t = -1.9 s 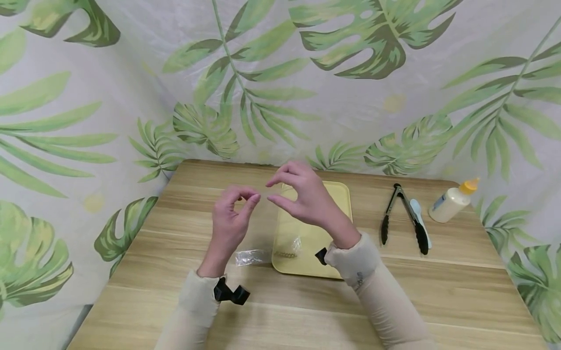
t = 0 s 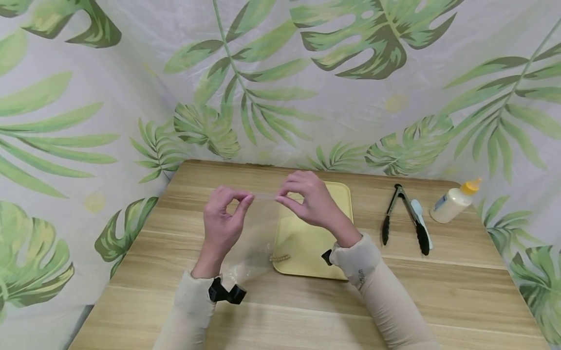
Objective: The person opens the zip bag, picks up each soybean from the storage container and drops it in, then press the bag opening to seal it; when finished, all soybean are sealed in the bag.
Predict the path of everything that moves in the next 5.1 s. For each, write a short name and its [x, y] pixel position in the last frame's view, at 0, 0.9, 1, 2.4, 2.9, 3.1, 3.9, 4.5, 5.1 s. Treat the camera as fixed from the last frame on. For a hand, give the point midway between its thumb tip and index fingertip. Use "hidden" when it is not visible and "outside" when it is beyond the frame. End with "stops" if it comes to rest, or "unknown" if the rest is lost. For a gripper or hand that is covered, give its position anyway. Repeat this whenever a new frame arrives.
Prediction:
left hand: [243, 197] [234, 194] [233, 194] [226, 192] [224, 191] [223, 190] [224, 192] [222, 191] [216, 190]
right hand: [268, 199] [280, 195] [281, 195] [284, 196] [289, 195] [290, 195] [296, 196] stops

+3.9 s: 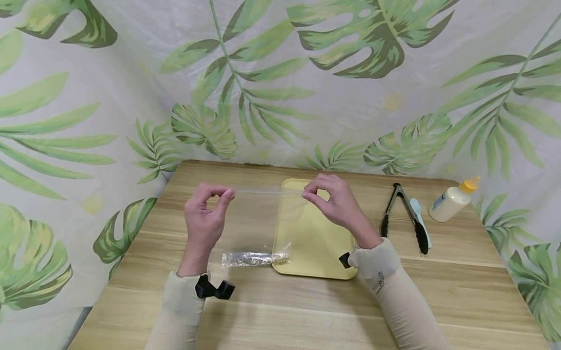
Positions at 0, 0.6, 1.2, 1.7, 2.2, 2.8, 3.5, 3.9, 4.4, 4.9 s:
clear zip bag with soybeans: [259, 227] [258, 227] [253, 229] [243, 223] [236, 209] [239, 211] [244, 211] [245, 212] [246, 217] [246, 217]
left hand: [222, 192] [220, 191] [214, 190] [200, 179] [195, 170] [200, 176] [212, 182] [214, 185] [219, 189] [221, 192]
right hand: [294, 196] [296, 198] [292, 198] [278, 189] [264, 177] [264, 178] [265, 182] [264, 183] [262, 193] [263, 198]

